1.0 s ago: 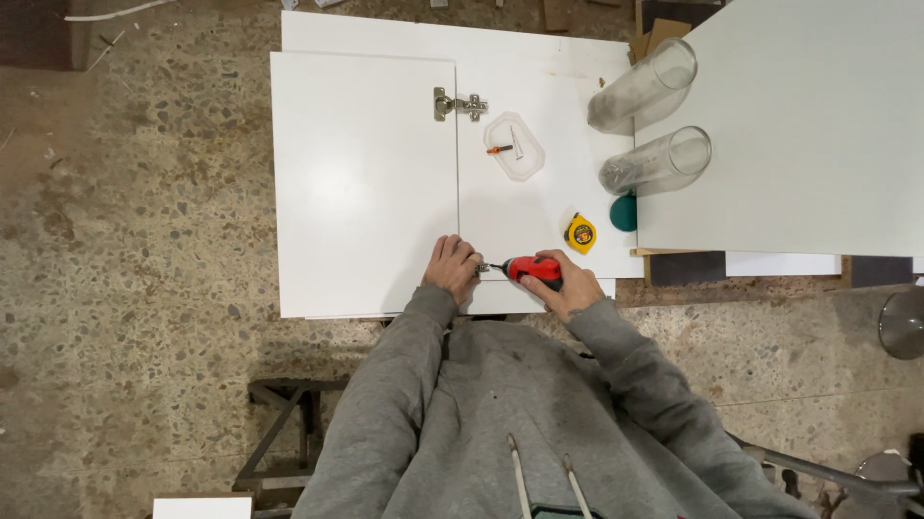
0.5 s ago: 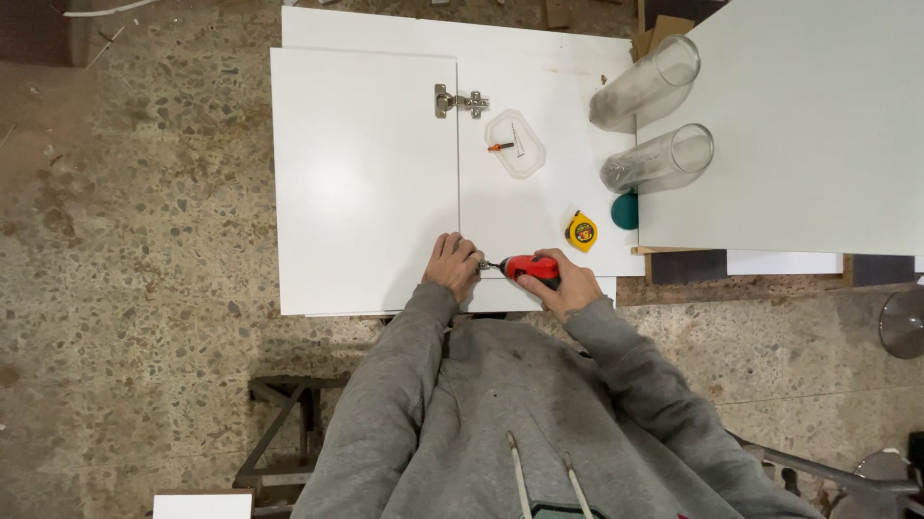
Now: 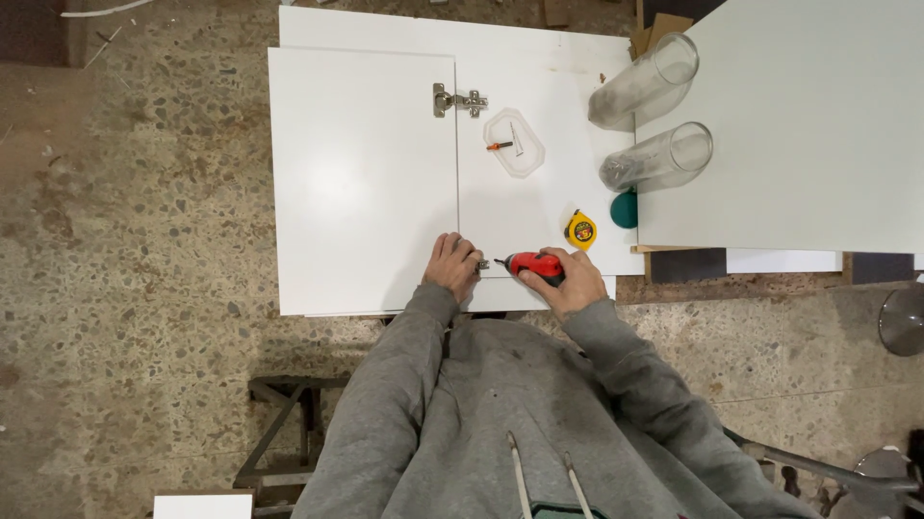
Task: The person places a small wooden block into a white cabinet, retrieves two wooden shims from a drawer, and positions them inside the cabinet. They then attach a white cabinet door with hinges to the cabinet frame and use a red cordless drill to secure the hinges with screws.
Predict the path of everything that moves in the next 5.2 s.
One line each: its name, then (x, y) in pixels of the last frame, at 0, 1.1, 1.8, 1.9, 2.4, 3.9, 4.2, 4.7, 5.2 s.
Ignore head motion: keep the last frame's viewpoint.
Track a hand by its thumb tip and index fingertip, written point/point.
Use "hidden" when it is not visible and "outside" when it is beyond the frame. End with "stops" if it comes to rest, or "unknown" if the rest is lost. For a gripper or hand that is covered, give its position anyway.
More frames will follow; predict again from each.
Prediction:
red cordless drill: (534, 265) (517, 265) (516, 263) (517, 263) (505, 254) (509, 263) (515, 267) (531, 261) (554, 257)
left hand: (475, 276)/(479, 255) (474, 272)/(478, 254) (474, 271)/(478, 252) (474, 271)/(477, 252) (475, 268)/(478, 250) (475, 272)/(478, 254) (473, 272)/(479, 252) (475, 270)/(479, 251) (484, 250)/(490, 206)
right hand: (522, 277)/(545, 254) (503, 290)/(526, 251) (505, 288)/(527, 247) (505, 290)/(524, 246) (495, 272)/(510, 243) (513, 285)/(504, 248) (523, 287)/(507, 248) (539, 286)/(527, 241) (567, 281)/(553, 232)

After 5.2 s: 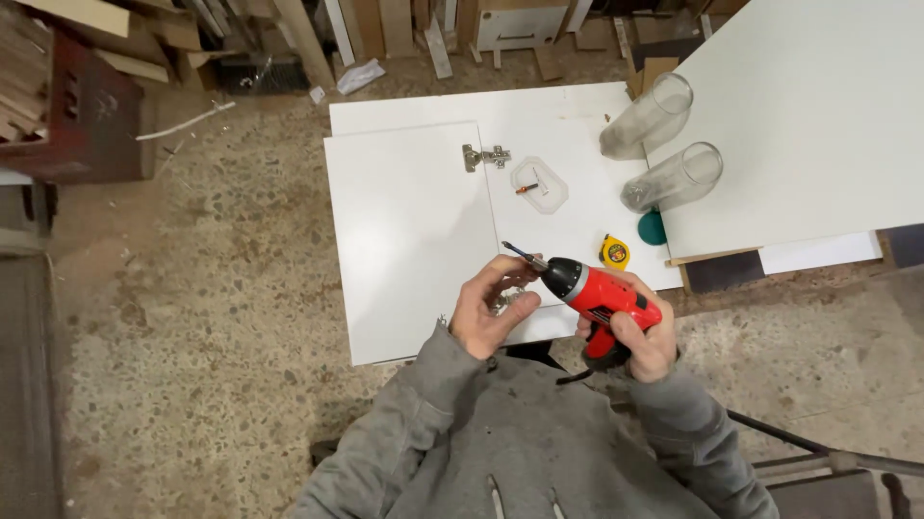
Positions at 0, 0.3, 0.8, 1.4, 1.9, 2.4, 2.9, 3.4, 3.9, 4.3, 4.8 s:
red cordless drill: (601, 297) (563, 308) (548, 321) (570, 274) (581, 160) (572, 80) (589, 135) (595, 231) (570, 241) (559, 236) (561, 223)
left hand: (536, 298)/(535, 259) (519, 309)/(530, 262) (499, 310)/(511, 266) (516, 266)/(517, 244) (535, 211)/(535, 206) (469, 179)/(462, 147) (467, 196)/(459, 156) (453, 264)/(440, 225) (440, 295)/(433, 255) (394, 302)/(373, 263) (354, 258)/(321, 245)
right hand: (617, 317)/(594, 275) (574, 338)/(562, 282) (540, 349)/(558, 284) (554, 300)/(582, 250) (581, 191)/(582, 154) (578, 100)/(578, 78) (592, 157)/(596, 130) (598, 254)/(606, 224) (560, 267)/(580, 229) (552, 266)/(563, 224) (519, 260)/(535, 225)

